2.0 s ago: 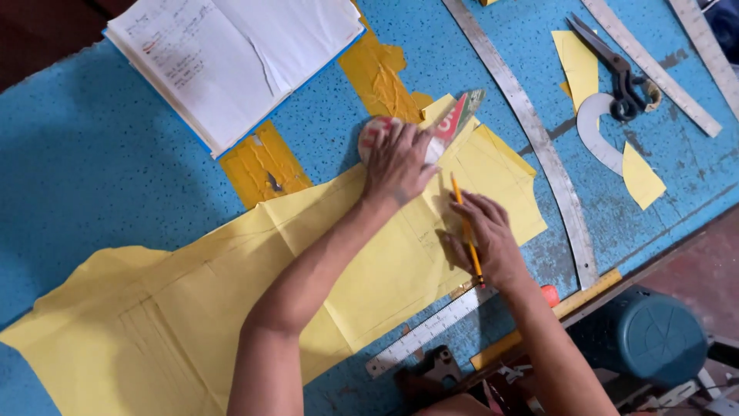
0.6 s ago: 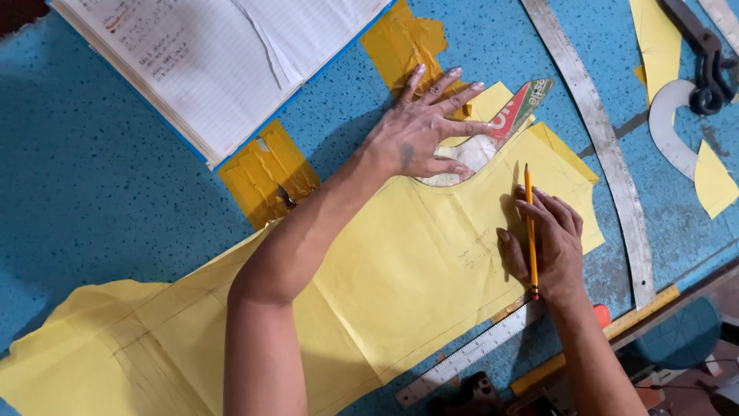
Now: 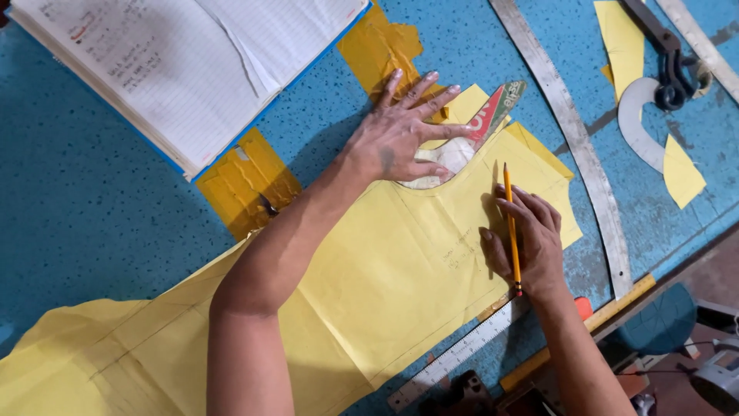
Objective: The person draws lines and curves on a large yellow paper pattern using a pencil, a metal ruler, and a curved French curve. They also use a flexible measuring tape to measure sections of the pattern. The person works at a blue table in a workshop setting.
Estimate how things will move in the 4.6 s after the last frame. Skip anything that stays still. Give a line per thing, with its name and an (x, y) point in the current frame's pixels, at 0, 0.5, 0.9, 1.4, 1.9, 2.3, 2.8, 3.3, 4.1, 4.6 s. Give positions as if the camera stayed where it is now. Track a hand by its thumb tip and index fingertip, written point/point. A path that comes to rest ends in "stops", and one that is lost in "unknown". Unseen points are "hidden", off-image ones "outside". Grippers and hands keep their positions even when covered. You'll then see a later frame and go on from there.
yellow pencil: (512, 229) (511, 229) (511, 228) (513, 227) (512, 228) (512, 228) (513, 229) (520, 227) (447, 226) (440, 229)
right hand: (487, 231)/(499, 202) (486, 231)/(499, 202) (485, 230)/(499, 203) (485, 231)/(500, 203) (485, 231)/(499, 202) (485, 229)/(498, 202) (485, 231)/(500, 202) (499, 228)/(504, 198) (422, 214)/(408, 199) (417, 219)/(405, 200)

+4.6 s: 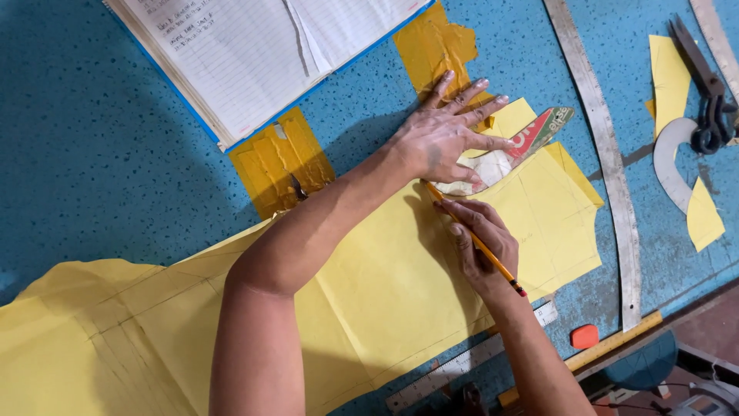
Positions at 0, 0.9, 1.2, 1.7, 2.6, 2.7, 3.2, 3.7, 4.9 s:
yellow pencil: (476, 239) (535, 237) (506, 245) (484, 236) (547, 181) (529, 181) (597, 139) (658, 221) (666, 338)
cardboard French curve with red print: (495, 163) (495, 165) (496, 164) (495, 164) (472, 161) (462, 155) (545, 88) (666, 116) (666, 116)
left hand: (483, 186)/(514, 144) (483, 190)/(514, 143) (483, 190)/(515, 144) (483, 190)/(513, 144) (431, 204)/(431, 151) (392, 255)/(371, 203) (368, 325)/(326, 285) outside outside
right hand: (454, 226)/(442, 205) (502, 212)/(489, 223) (479, 226)/(463, 222) (461, 215)/(444, 211) (536, 172)/(517, 149) (516, 173)/(502, 144) (581, 144)/(594, 130) (671, 226)/(660, 221) outside

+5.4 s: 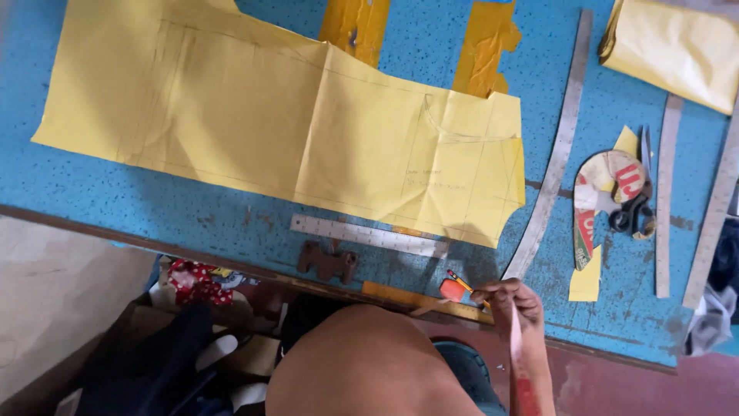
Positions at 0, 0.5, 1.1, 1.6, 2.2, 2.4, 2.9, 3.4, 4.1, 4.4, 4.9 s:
pink measuring tape: (516, 341) (361, 150) (327, 93) (314, 134) (316, 135) (317, 134) (322, 131) (321, 132) (323, 133) stops
right hand: (500, 296)/(487, 292) (584, 243)/(563, 233) (555, 198)/(549, 191) (475, 173)/(491, 151) (431, 140)/(433, 137) (432, 140)/(433, 137) (436, 134)/(437, 131) (449, 128)/(447, 127) (465, 132)/(460, 131) (463, 135)/(459, 133) (484, 149)/(480, 145)

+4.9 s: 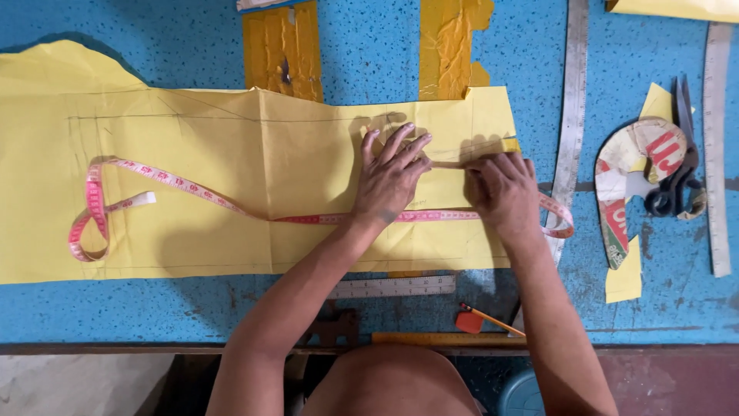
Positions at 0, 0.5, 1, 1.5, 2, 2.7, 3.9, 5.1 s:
pink measuring tape: (284, 218) (290, 219) (288, 219) (285, 218) (287, 219) (325, 220) (280, 217) (282, 220)
left hand: (423, 169)/(425, 165) (424, 169)/(426, 166) (423, 167)/(426, 166) (426, 167)/(427, 165) (423, 167)/(426, 165) (360, 114)/(375, 109) (377, 135)/(391, 127) (372, 136)/(384, 127)
right hand: (473, 172)/(467, 170) (513, 150)/(506, 148) (512, 153)/(505, 154) (512, 155)/(503, 153) (514, 155)/(503, 154) (455, 160)/(451, 160) (412, 173)/(414, 174) (481, 206)/(485, 202)

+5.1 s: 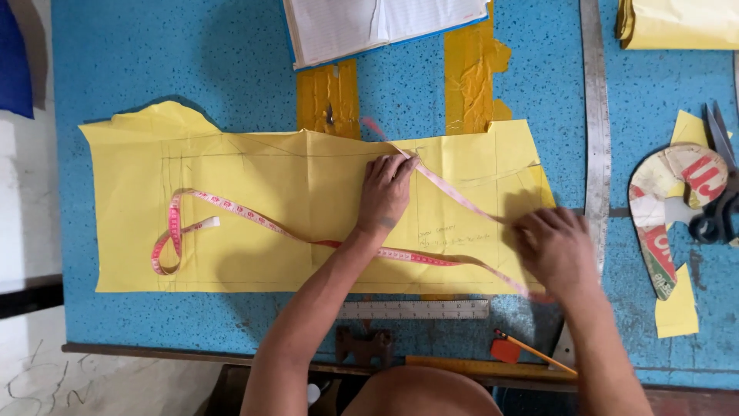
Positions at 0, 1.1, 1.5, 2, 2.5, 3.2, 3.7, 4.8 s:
pink measuring tape: (326, 243) (326, 242) (327, 241) (328, 242) (328, 243) (329, 244) (334, 244) (360, 250)
left hand: (406, 168)/(416, 160) (409, 176)/(422, 164) (410, 177)/(421, 163) (410, 176)/(421, 163) (427, 194)/(437, 175) (442, 202)/(453, 195) (443, 199)/(452, 195) (401, 145)/(414, 136)
right hand: (511, 231)/(515, 227) (453, 209)/(456, 212) (456, 209)/(457, 209) (465, 200)/(465, 199) (465, 197)/(463, 195) (533, 186)/(527, 185) (556, 177)/(542, 177) (437, 193)/(438, 193)

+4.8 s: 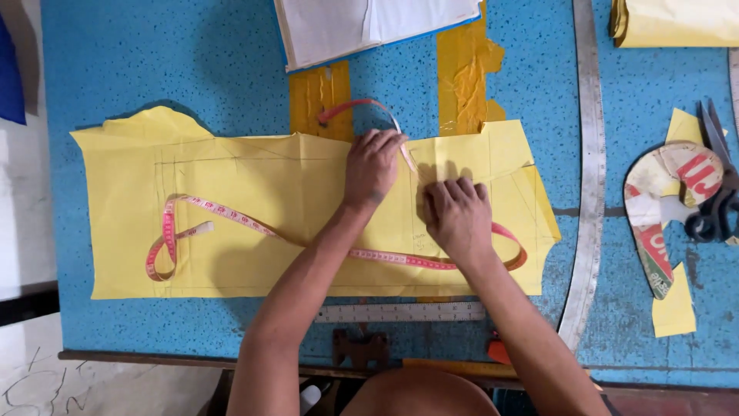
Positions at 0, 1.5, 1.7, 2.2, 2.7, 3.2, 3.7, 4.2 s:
pink measuring tape: (353, 252) (321, 245) (321, 246) (320, 245) (323, 246) stops
left hand: (394, 146)/(407, 137) (401, 170)/(412, 161) (404, 167)/(412, 161) (404, 170)/(413, 163) (435, 189)/(443, 189) (437, 188)/(443, 188) stops
right hand: (430, 194)/(431, 194) (444, 201)/(443, 201) (448, 194)/(449, 194) (453, 188)/(451, 188) (462, 193)/(462, 193) (541, 185)/(546, 180) (554, 175)/(540, 174) (554, 178)/(541, 177)

